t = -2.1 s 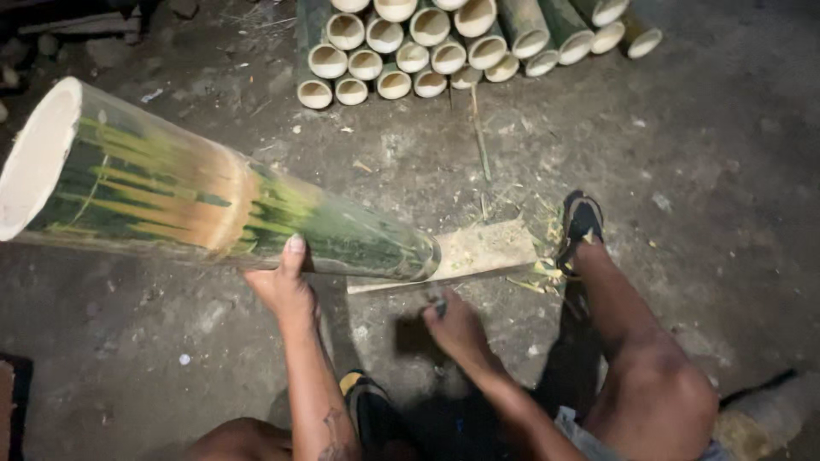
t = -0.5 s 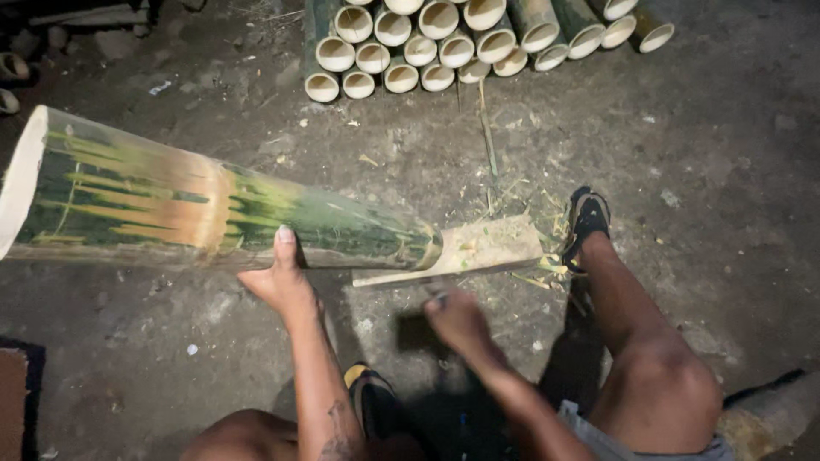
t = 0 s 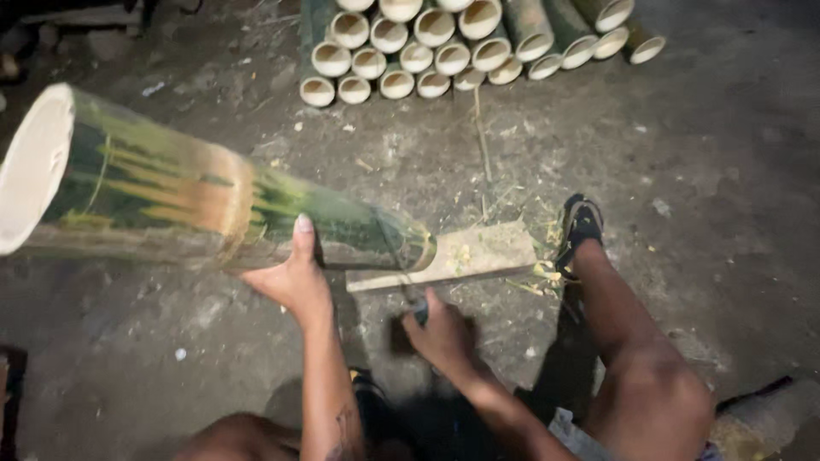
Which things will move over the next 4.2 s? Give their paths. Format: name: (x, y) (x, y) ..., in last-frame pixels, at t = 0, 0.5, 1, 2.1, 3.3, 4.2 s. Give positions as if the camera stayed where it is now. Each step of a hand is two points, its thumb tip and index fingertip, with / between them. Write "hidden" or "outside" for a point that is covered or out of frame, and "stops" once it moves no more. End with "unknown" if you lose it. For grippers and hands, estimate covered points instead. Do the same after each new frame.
green bamboo tube with shaved yellow streaks: (233, 207) (222, 223) (253, 186) (220, 210) (212, 226) (196, 241)
machete with dark handle: (406, 279) (399, 259) (459, 261) (436, 278) (428, 270) (439, 262)
left hand: (299, 220)/(223, 228) (284, 231)/(223, 238) (307, 246)/(259, 210) (273, 235)/(212, 233) (266, 233)/(203, 250) (256, 227)/(199, 270)
right hand: (415, 312)/(432, 291) (422, 317)/(435, 304) (457, 315)/(464, 325) (433, 311)/(446, 306) (424, 306)/(436, 300) (440, 308)/(448, 311)

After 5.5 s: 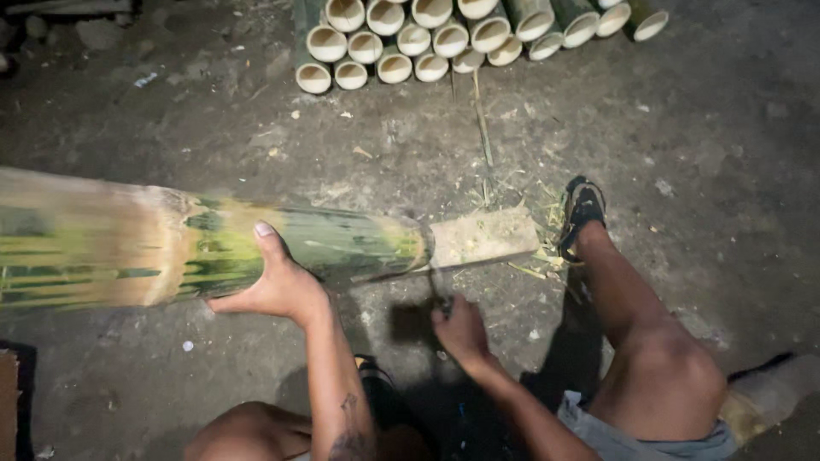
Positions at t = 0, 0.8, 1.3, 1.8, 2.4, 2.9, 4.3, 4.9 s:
green bamboo tube with shaved yellow streaks: (205, 246) (240, 219) (242, 199) (258, 186) (236, 206) (226, 216) (222, 219) (239, 196)
machete with dark handle: (433, 275) (421, 292) (410, 268) (450, 256) (447, 267) (437, 287) (452, 271) (438, 281)
left hand: (264, 228)/(207, 272) (310, 242)/(267, 225) (312, 243)/(277, 218) (326, 231)/(288, 208) (304, 243)/(247, 232) (293, 240)/(243, 236) (280, 242)/(238, 234) (304, 240)/(244, 220)
right hand: (439, 308)/(453, 302) (424, 319)/(436, 312) (433, 306)/(444, 300) (442, 306)/(449, 302) (447, 313)/(458, 311) (431, 317)/(442, 308) (455, 315)/(465, 319) (429, 311)/(445, 303)

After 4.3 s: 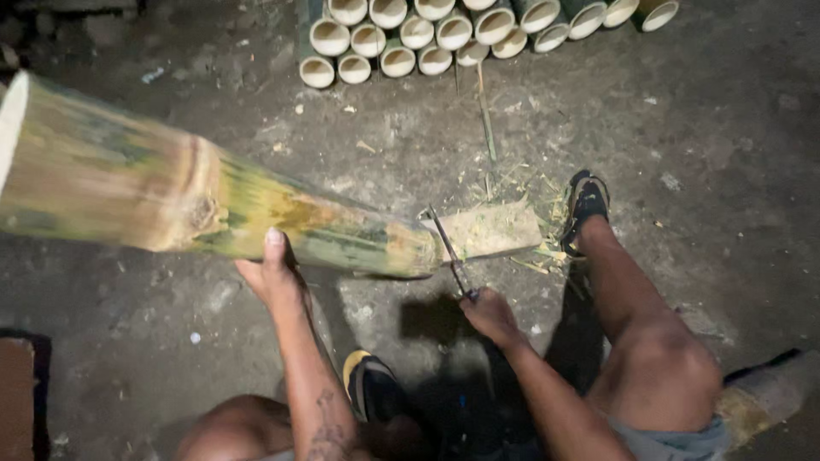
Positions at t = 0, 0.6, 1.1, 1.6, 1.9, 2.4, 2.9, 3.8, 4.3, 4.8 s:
green bamboo tube with shaved yellow streaks: (220, 205) (236, 181) (230, 198) (236, 183) (220, 192) (214, 194) (221, 203) (228, 185) (229, 205) (223, 203)
machete with dark handle: (452, 259) (437, 268) (417, 267) (396, 245) (444, 237) (428, 258) (439, 274) (444, 248) (428, 245) (439, 253)
left hand: (278, 228)/(236, 220) (300, 225)/(241, 205) (302, 227)/(253, 210) (310, 225)/(258, 207) (290, 222)/(239, 212) (296, 216)/(230, 214) (296, 215)/(227, 223) (293, 240)/(258, 209) (306, 246)/(257, 219) (298, 235)/(252, 219)
right hand: (455, 302)/(465, 306) (428, 298)/(445, 289) (422, 296)/(431, 278) (417, 297)/(425, 282) (442, 276)/(450, 266) (421, 287)/(436, 264) (431, 297)/(442, 284) (448, 295)/(454, 293) (428, 285)/(439, 268) (441, 291)/(451, 286)

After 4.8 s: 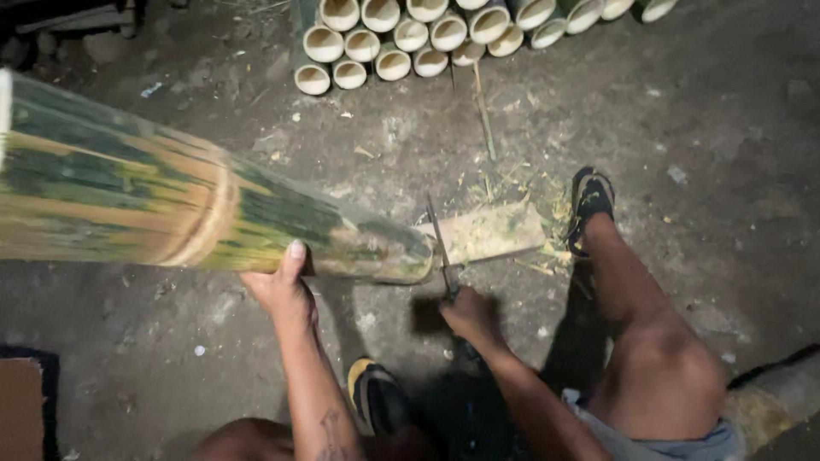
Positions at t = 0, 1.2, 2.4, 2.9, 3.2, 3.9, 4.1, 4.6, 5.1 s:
green bamboo tube with shaved yellow streaks: (224, 211) (220, 208) (214, 212) (216, 204) (215, 209) (220, 213) (194, 232) (258, 284) (282, 200)
machete with dark handle: (442, 256) (443, 245) (406, 260) (412, 270) (423, 236) (411, 266) (444, 282) (449, 221) (423, 293)
left hand: (299, 241)/(254, 226) (291, 248)/(247, 216) (283, 253)/(238, 223) (295, 236)/(235, 222) (297, 229)/(229, 221) (289, 232)/(223, 230) (293, 236)/(220, 253) (269, 264)/(264, 282) (271, 188)/(293, 209)
right hand: (445, 295)/(455, 289) (448, 296)/(456, 289) (422, 307)/(430, 293) (414, 315)/(424, 299) (421, 288)/(429, 266) (430, 311)/(437, 305) (444, 318)/(450, 309) (457, 274)/(467, 253) (489, 219)/(496, 221)

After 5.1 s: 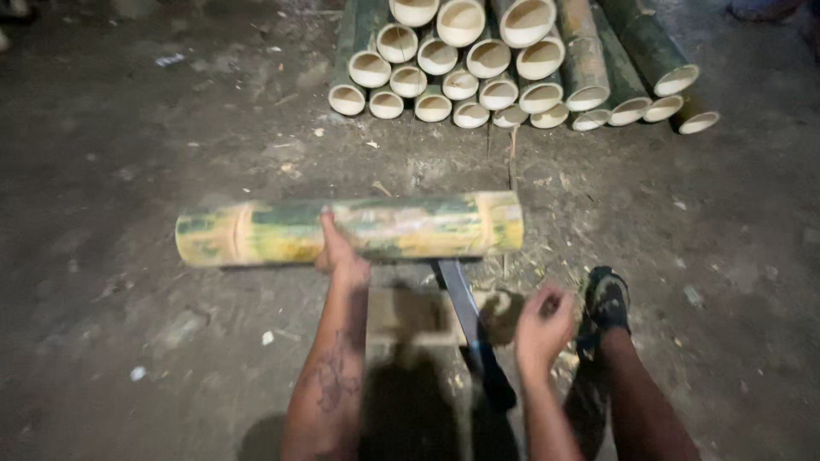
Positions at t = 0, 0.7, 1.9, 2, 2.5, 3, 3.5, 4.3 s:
green bamboo tube with shaved yellow streaks: (350, 230) (365, 239) hidden hidden hidden hidden hidden hidden
machete with dark handle: (466, 320) (466, 320) (466, 320) (466, 320) (466, 320) (448, 326) (482, 314) (470, 280)
thick dull gray-green bamboo tube: (524, 10) (524, 10) (550, 177) (551, 218) (355, 183) (267, 201) (315, 203) (294, 215)
left hand: (329, 208)/(339, 232) (376, 241)/(381, 240) (431, 208)/(490, 218) (430, 199)/(490, 206) (333, 202)/(276, 188) (306, 274)/(197, 288) (331, 285)/(233, 257) (365, 301)/(267, 292)
right hand: (544, 292)/(548, 295) (499, 237)/(515, 225) outside/(602, 398) outside/(609, 457) (508, 352)/(491, 350) (448, 392)/(455, 383) (478, 383)/(475, 381) (475, 389)/(490, 373)

